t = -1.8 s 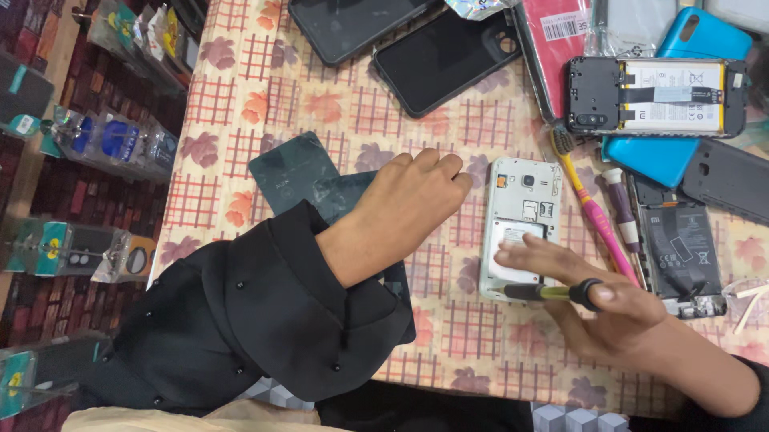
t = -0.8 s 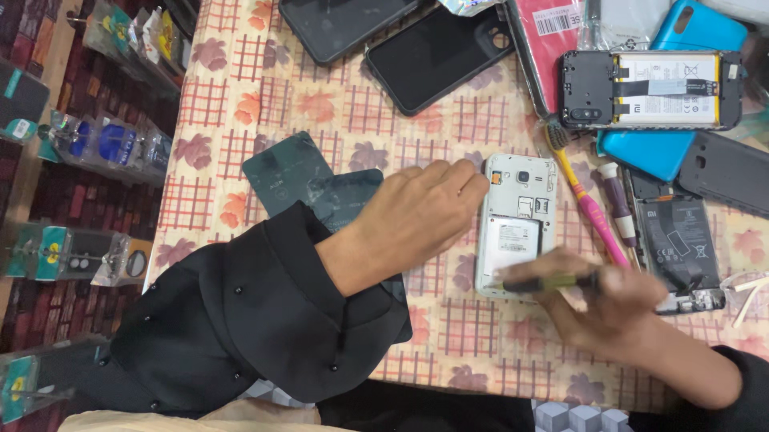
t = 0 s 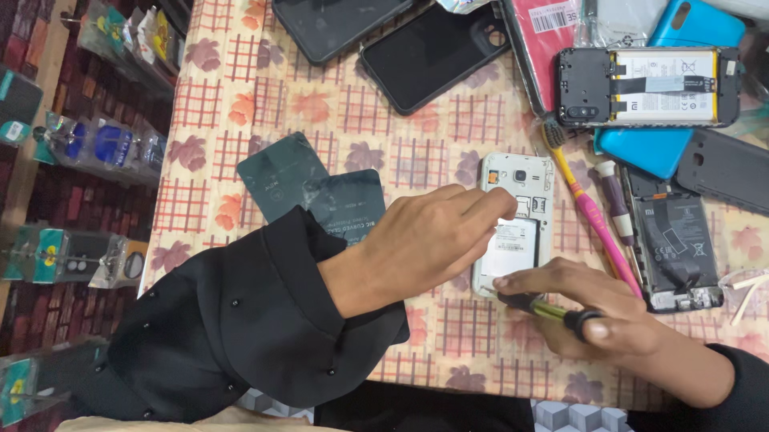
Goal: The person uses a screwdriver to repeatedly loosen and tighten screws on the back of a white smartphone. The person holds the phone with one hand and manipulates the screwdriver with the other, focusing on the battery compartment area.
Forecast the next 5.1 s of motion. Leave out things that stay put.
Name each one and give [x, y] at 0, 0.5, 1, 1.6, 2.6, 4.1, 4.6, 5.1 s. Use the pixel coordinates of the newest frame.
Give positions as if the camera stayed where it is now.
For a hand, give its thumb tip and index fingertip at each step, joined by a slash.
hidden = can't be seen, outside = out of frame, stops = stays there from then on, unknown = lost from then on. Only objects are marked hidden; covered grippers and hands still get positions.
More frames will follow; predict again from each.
green and black screwdriver: [544, 310] [543, 317] [597, 287] [586, 289] [598, 315] [591, 312] [583, 312] [590, 331]
left hand: [486, 234]/[503, 211] [487, 242]/[500, 218] [495, 272]/[509, 247] [499, 272]/[514, 240] [492, 273]/[522, 228] [437, 198]/[442, 191] [435, 193]/[449, 175] [486, 245]/[482, 229]
right hand: [519, 322]/[530, 304] [519, 328]/[551, 313] [671, 287]/[561, 274] [648, 295]/[554, 286] [573, 334]/[588, 300] [557, 328]/[550, 289] [563, 338]/[551, 304] [599, 342]/[555, 311]

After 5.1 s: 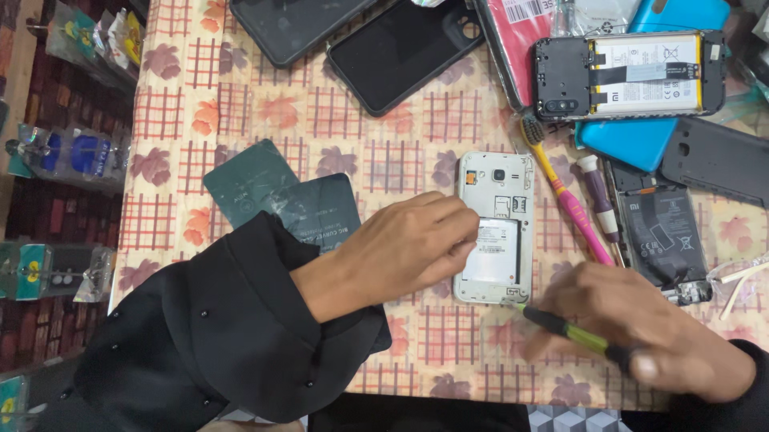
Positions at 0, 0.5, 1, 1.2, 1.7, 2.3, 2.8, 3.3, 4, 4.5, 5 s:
green and black screwdriver: [578, 335] [574, 310] [578, 305] [577, 310] [570, 304] [573, 326] [610, 334] [623, 334] [615, 332] [601, 300] [601, 306]
left hand: [469, 251]/[465, 234] [480, 258]/[487, 243] [476, 268]/[491, 247] [477, 265]/[480, 243] [476, 269]/[478, 256] [478, 284]/[483, 269] [490, 285]/[496, 250] [489, 283]/[499, 240] [484, 295]/[505, 226] [489, 294]/[514, 221] [488, 283]/[509, 226]
right hand: [588, 345]/[542, 315] [549, 327]/[543, 302] [558, 351]/[530, 285] [626, 310]/[537, 297] [546, 338]/[549, 314] [613, 346]/[544, 301] [684, 352]/[565, 310] [708, 358]/[572, 304] [684, 352]/[577, 312] [644, 306]/[583, 297] [623, 316]/[577, 308]

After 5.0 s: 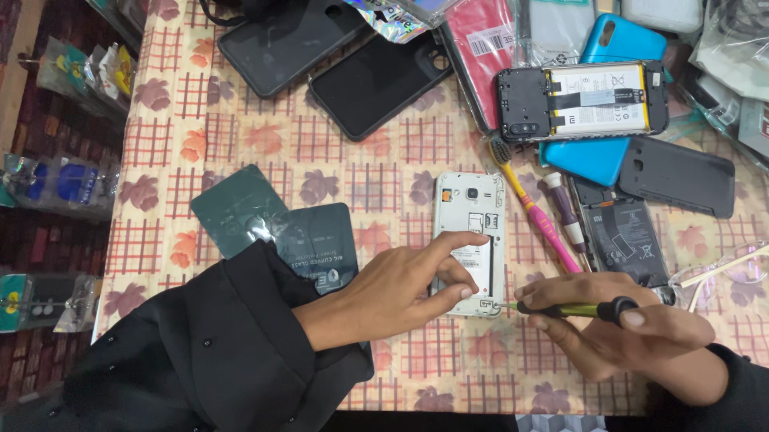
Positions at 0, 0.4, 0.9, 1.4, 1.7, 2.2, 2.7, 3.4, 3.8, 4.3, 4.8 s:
green and black screwdriver: [571, 310] [565, 309] [548, 317] [544, 324] [547, 311] [552, 318] [552, 318] [542, 344] [557, 355] [565, 330] [552, 296]
white smartphone with back cover off: [469, 245] [468, 246] [468, 246] [468, 249] [469, 250] [474, 266] [476, 272] [473, 274] [477, 279] [479, 275] [474, 280]
left hand: [464, 291]/[481, 237] [461, 292]/[481, 238] [460, 294]/[479, 243] [454, 332]/[492, 244] [444, 338]/[498, 249] [462, 353]/[507, 292] [466, 353]/[478, 329] [474, 350]/[495, 325] [467, 335]/[467, 267] stops
right hand: [590, 317]/[550, 313] [585, 314]/[539, 312] [512, 350]/[569, 295] [543, 324]/[572, 322] [546, 313]/[574, 299] [537, 344]/[577, 314] [546, 331]/[568, 306] [549, 353]/[574, 354] [554, 356]/[597, 355] [540, 355]/[596, 312] [534, 328]/[586, 264]

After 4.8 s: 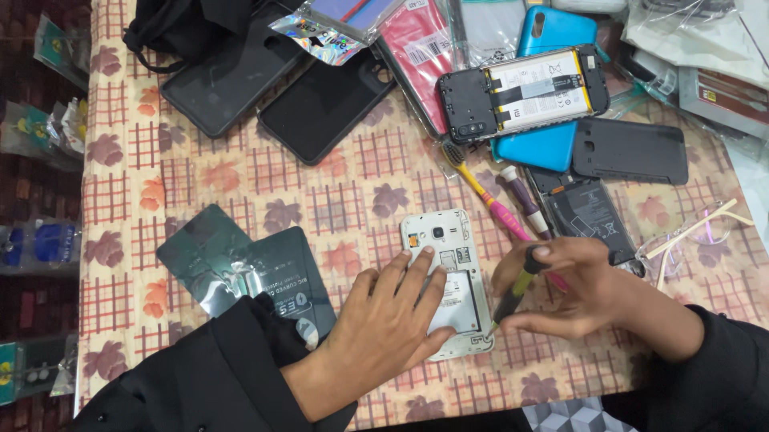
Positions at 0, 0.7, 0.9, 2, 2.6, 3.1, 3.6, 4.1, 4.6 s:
green and black screwdriver: [518, 289] [501, 205] [481, 214] [482, 236] [472, 244] [479, 239] [488, 238] [488, 230] [485, 238]
right hand: [510, 322]/[538, 254] [479, 226]/[532, 171] [461, 228]/[510, 190] [463, 253]/[510, 219] [470, 262]/[498, 230] [479, 261]/[509, 237] [492, 249]/[531, 234] [481, 242]/[522, 203] [467, 267]/[514, 227]

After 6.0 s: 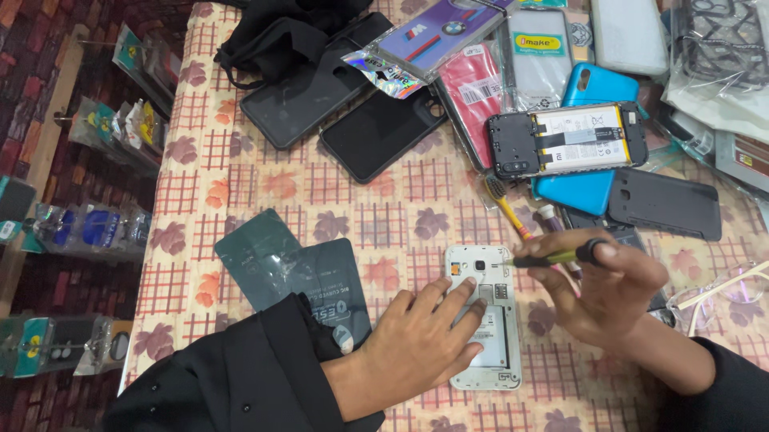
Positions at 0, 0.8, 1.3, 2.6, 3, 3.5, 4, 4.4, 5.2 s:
green and black screwdriver: [553, 257] [546, 240] [550, 240] [551, 236] [551, 235] [551, 236] [538, 251] [538, 253] [546, 254]
right hand: [534, 267]/[598, 248] [531, 252]/[581, 224] [532, 255]/[587, 230] [551, 247]/[603, 219] [528, 247]/[586, 223] [528, 251]/[583, 226] [509, 262]/[569, 232] [518, 265]/[566, 238] [527, 274]/[580, 237]

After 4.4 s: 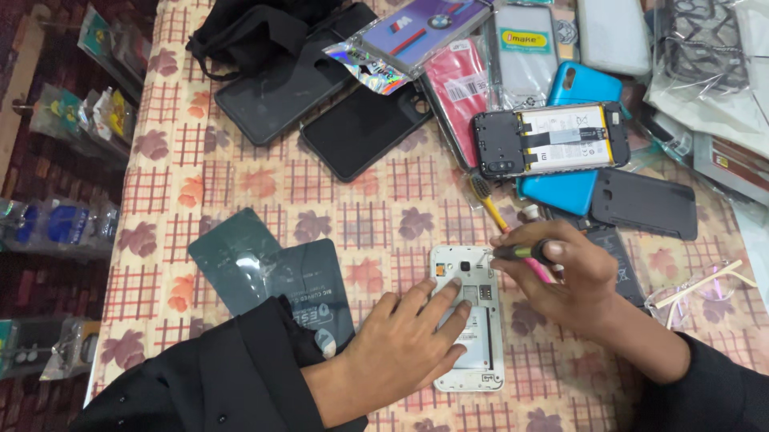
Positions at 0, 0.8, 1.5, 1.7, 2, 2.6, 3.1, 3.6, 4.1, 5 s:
green and black screwdriver: [521, 253] [529, 254] [523, 268] [523, 268] [527, 270] [518, 271] [525, 269] [519, 272] [526, 276] [485, 237]
right hand: [501, 264]/[550, 239] [511, 273]/[563, 238] [504, 284]/[560, 256] [502, 283]/[559, 255] [502, 282]/[566, 258] [511, 283]/[552, 264] [491, 285]/[557, 268] [491, 283]/[544, 262] [497, 286]/[559, 269] [462, 253]/[512, 221]

